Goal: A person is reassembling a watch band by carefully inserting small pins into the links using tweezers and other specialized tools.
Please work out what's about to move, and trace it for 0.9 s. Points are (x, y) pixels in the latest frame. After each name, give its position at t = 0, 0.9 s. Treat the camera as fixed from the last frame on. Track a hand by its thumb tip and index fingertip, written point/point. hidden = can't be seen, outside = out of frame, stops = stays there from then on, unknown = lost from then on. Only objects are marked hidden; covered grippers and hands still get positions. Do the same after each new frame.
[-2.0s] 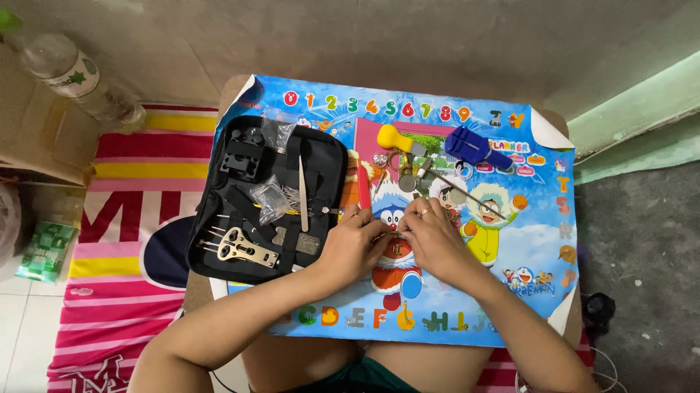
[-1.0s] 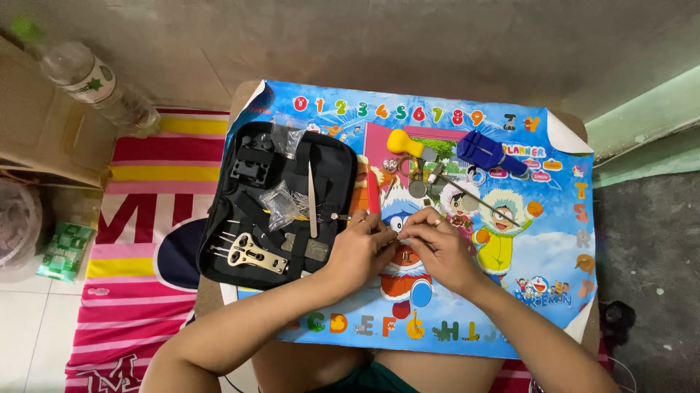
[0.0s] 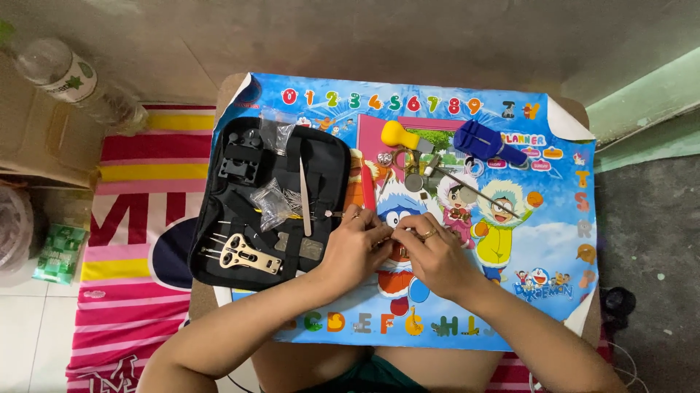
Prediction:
left hand: (389, 243)/(391, 235) (387, 246)/(393, 218)

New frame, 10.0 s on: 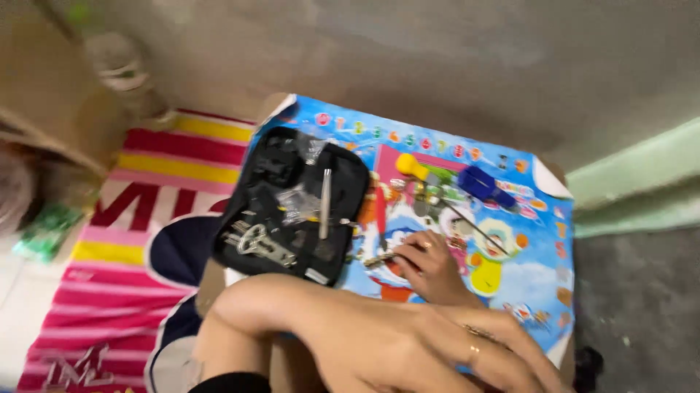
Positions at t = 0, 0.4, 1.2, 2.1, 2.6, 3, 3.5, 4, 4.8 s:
left hand: outside (447, 330)/(473, 327) (389, 305)/(401, 297) (407, 338)/(416, 324) (400, 353)/(408, 335) (435, 378)/(443, 356) (418, 382)/(425, 361) (432, 324)/(438, 298) (428, 267)/(430, 219)
right hand: (396, 259)/(394, 252) (394, 262)/(389, 253) (393, 258)/(388, 249) (392, 257)/(386, 247) (392, 257)/(387, 247) (390, 253)/(385, 248) (394, 258)/(389, 249) (402, 258)/(400, 249) (409, 254)/(409, 245)

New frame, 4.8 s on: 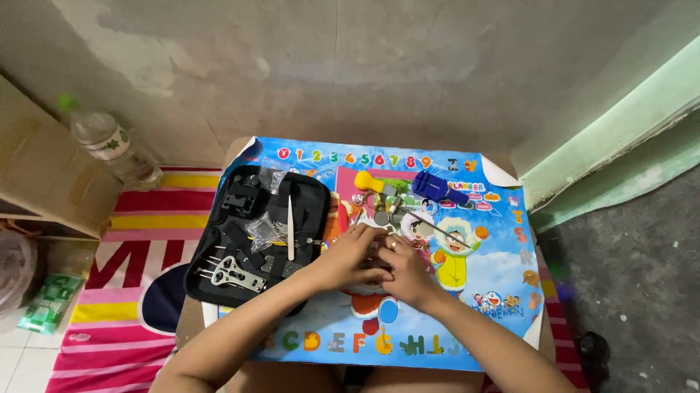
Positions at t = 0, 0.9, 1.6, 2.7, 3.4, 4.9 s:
small metal hammer: (428, 223) (428, 223) (428, 223) (428, 223) (428, 223) (421, 263)
left hand: (389, 281)/(386, 234) (364, 260)/(362, 251) (354, 243)/(360, 231) (367, 264)/(370, 250) (365, 268)/(370, 252) (363, 273)/(370, 247)
right hand: (374, 271)/(372, 262) (376, 258)/(374, 258) (371, 281)/(374, 281) (395, 246)/(393, 247) (383, 260)/(380, 261) (402, 256)/(396, 259)

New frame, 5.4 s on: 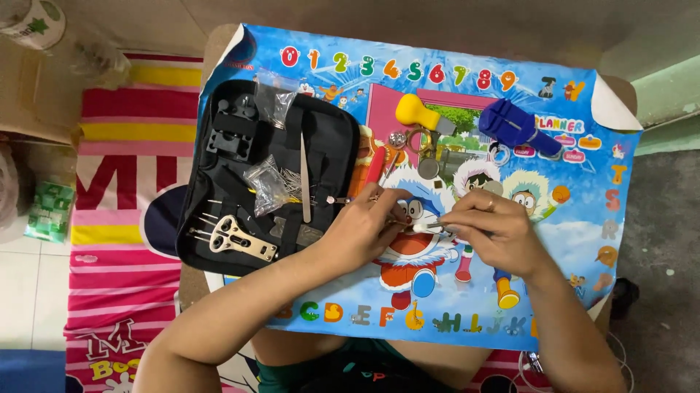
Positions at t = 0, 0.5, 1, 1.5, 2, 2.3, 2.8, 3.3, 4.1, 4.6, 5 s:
small metal hammer: (468, 225) (498, 199) (504, 187) stops
left hand: (395, 229)/(409, 197) (394, 227)/(409, 200) (397, 227)/(405, 212) (401, 227)/(405, 220) (402, 227)/(405, 222) (402, 228)/(405, 224) (401, 228)/(404, 224) stops
right hand: (450, 221)/(440, 223) (479, 190)/(471, 186) (454, 220)/(453, 212) (420, 229)/(419, 231) (419, 223)/(413, 226) (447, 203)/(439, 203) (421, 209)/(420, 203) (423, 211)/(423, 209) (437, 200)/(436, 199) (434, 211)/(427, 215) (427, 220)/(414, 218)

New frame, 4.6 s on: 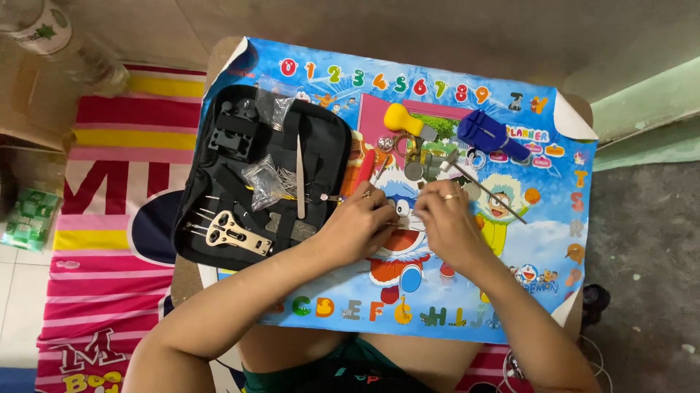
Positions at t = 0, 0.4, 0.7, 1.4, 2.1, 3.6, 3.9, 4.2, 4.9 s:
small metal hammer: (483, 189) (483, 189) (483, 189) (483, 189) (483, 189) (486, 184) (489, 201) (465, 220) (458, 212)
left hand: (392, 226)/(390, 222) (389, 225)/(390, 220) (389, 226)/(390, 220) (387, 224)/(391, 219) (381, 227)/(397, 204) (384, 225)/(397, 204) (383, 226)/(397, 199) stops
right hand: (421, 208)/(415, 211) (415, 215)/(403, 214) (410, 221)/(402, 223) (405, 221)/(397, 223) (405, 218)/(397, 221) (482, 189)/(478, 176) (467, 200)/(456, 192) (441, 217)/(431, 218) (441, 212)/(431, 212)

